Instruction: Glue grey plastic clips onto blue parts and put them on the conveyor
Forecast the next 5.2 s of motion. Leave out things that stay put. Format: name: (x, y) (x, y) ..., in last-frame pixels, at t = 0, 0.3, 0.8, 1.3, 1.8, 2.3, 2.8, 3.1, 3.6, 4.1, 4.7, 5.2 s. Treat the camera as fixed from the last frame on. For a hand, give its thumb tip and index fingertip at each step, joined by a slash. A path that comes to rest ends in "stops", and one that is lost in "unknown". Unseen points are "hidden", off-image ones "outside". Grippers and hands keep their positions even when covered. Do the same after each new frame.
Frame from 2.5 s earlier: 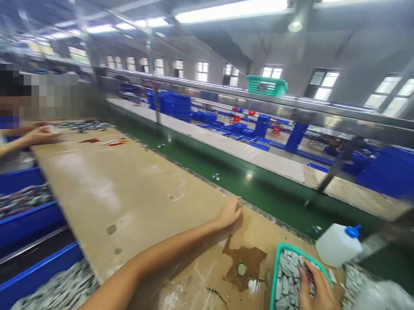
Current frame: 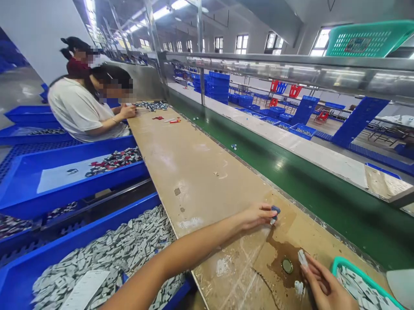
blue plastic part: (275, 212) (272, 208) (272, 209) (270, 216) (275, 223) (286, 242) (288, 245) (288, 247) (285, 228) (273, 203) (276, 173) (262, 166)
grey plastic clip: hidden (302, 262) (294, 259) (287, 258) (292, 254) (297, 255) (292, 252) (289, 250) (281, 221) (272, 197) (278, 173) hidden
left hand: (278, 214)/(277, 213) (278, 213)/(277, 212) (279, 214)/(280, 213) (283, 225)/(284, 224) (285, 235)/(286, 233) (290, 265)/(299, 256) (291, 264)/(299, 258) (287, 262)/(297, 260) (281, 230)/(286, 222) (271, 202)/(272, 200) (278, 173)/(276, 171) (266, 194)/(267, 190)

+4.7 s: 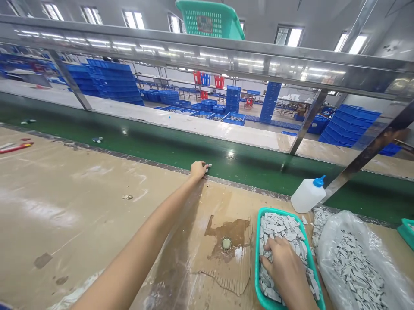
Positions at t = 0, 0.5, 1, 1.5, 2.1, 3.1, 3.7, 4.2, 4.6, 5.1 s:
blue plastic part: (206, 166) (109, 160) stops
blue plastic part: hidden hidden hidden (240, 190) (240, 190) (240, 190) (240, 190) (240, 190) (240, 190) (217, 188)
grey plastic clip: hidden hidden hidden (270, 225) (239, 237) (229, 238) (225, 240) (223, 242) (224, 240) (225, 237)
left hand: (209, 165)/(208, 165) (199, 193)/(201, 187) (195, 196)/(199, 190) (194, 195)/(199, 189) (196, 192)/(200, 188) (195, 192)/(200, 189) (193, 192)/(200, 191) (193, 192)/(201, 190) (193, 191)/(200, 187) (234, 171)/(228, 172)
right hand: (270, 255)/(265, 254) (268, 247)/(265, 244) unknown

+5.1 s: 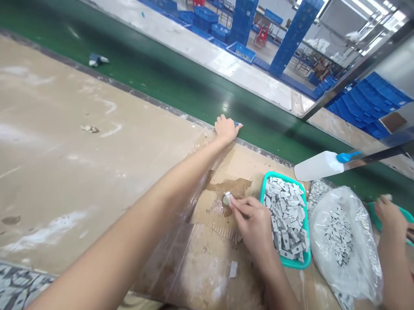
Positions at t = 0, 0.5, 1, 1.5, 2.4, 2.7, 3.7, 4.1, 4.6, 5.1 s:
blue plastic part: (260, 147) (217, 134) (171, 191) (214, 206) (215, 213) (210, 198) (216, 159) (226, 138) (216, 115) (138, 86)
grey plastic clip: (228, 197) (229, 198) (233, 197) (234, 198) (228, 198) (217, 174) (218, 152) (227, 137) (218, 117) hidden
left hand: (240, 126)/(231, 125) (218, 127)/(217, 118) (213, 171)/(215, 158) (228, 210)/(230, 196) (234, 214)/(230, 200) (214, 187)/(220, 175) (213, 157)/(215, 149) (226, 140)/(222, 131) (215, 113)/(214, 110) (203, 132)/(202, 121)
right hand: (233, 205)/(226, 201) (236, 205)/(228, 200) (241, 204)/(233, 194) (245, 208)/(236, 199) (240, 211)/(225, 200) (283, 199)/(282, 182) (269, 203)/(268, 202) (278, 210)/(266, 203) (275, 209)/(266, 206) (268, 202)/(262, 189)

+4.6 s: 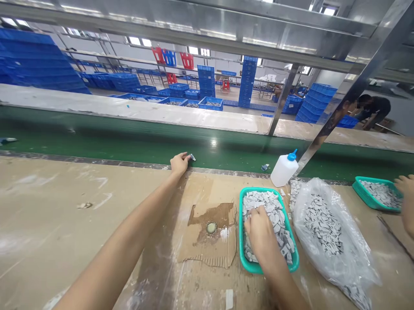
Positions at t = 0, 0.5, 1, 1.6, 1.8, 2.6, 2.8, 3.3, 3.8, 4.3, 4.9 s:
blue plastic part: (190, 158) (122, 160) stops
blue plastic part: (265, 167) (265, 167) (265, 167) (265, 167) (265, 167) (265, 167) (265, 167) (265, 167) (209, 159) (196, 173) (224, 215)
grey plastic clip: hidden (238, 213) (211, 219) (211, 225) (211, 225) (206, 229) (205, 229) (206, 227) (209, 223) (209, 225) (210, 218)
left hand: (190, 156)/(189, 154) (181, 175)/(180, 166) (179, 190)/(184, 182) (172, 189)/(180, 183) (172, 190)/(181, 184) (175, 188)/(182, 185) (174, 189)/(181, 186) (172, 189)/(180, 183) (208, 163)/(203, 162) (186, 176)/(184, 171) (203, 230)/(206, 218)
right hand: (255, 220)/(248, 221) (239, 215)/(236, 205) (212, 223)/(210, 219) (213, 228)/(212, 224) (212, 230)/(213, 223) (208, 235)/(208, 232) (207, 235)/(207, 234) (210, 232)/(206, 229) (211, 230)/(207, 230) (213, 228)/(207, 224) (218, 222)/(209, 215)

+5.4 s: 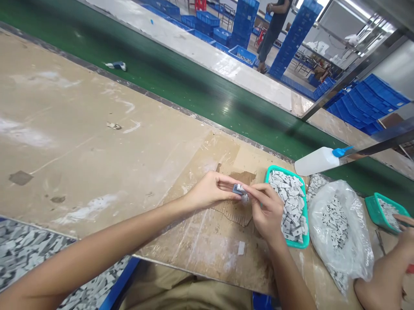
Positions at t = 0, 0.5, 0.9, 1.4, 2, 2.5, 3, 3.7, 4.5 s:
blue plastic part: (238, 190) (235, 190) (236, 193) (225, 174) (227, 175) (224, 179) (233, 168) (232, 163) (230, 154)
grey plastic clip: (240, 188) (236, 188) (236, 188) (227, 167) (230, 167) (227, 170) (236, 168) (236, 162) (234, 148)
left hand: (242, 201)/(245, 189) (241, 199)/(243, 188) (241, 199)/(243, 190) (221, 172)/(226, 167) (223, 173)/(231, 165) (224, 173)/(230, 168) (231, 175)/(235, 161) (232, 173)/(230, 152) (227, 150)/(235, 151)
right hand: (252, 194)/(242, 185) (251, 196)/(235, 187) (250, 197)/(234, 186) (288, 184)/(284, 169) (296, 181)/(290, 170) (278, 190)/(272, 189) (271, 204)/(268, 195) (271, 204)/(269, 201) (273, 206)/(269, 207)

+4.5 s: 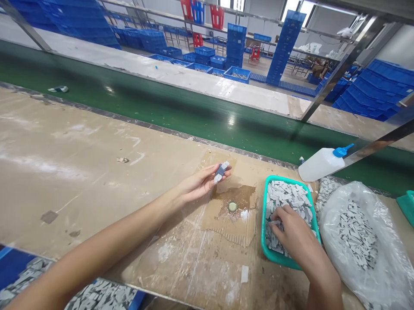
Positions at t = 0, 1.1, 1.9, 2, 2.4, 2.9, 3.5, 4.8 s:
blue plastic part: (221, 171) (220, 210) (210, 135) (207, 134) (197, 130) stops
blue plastic part: (301, 160) (301, 160) (301, 160) (301, 160) (301, 160) (263, 166) (207, 175) (234, 201)
grey plastic clip: (225, 164) (212, 203) hidden hidden hidden hidden hidden hidden
grey plastic clip: hidden hidden (270, 204) (268, 202) (250, 198) (235, 202) (230, 205) (238, 199)
left hand: (218, 167)/(226, 167) (231, 208)/(235, 210) (213, 131)/(210, 128) (212, 130)/(209, 128) (242, 150)/(248, 145) (255, 145)/(257, 145) (214, 168)/(218, 173) (229, 211)/(232, 201)
right hand: (276, 221)/(272, 223) (273, 219)/(274, 225) (275, 199)/(274, 200) (273, 201)/(272, 198) (250, 202)/(247, 197) (239, 206)/(238, 200) (232, 212)/(232, 208) (246, 204)/(238, 196)

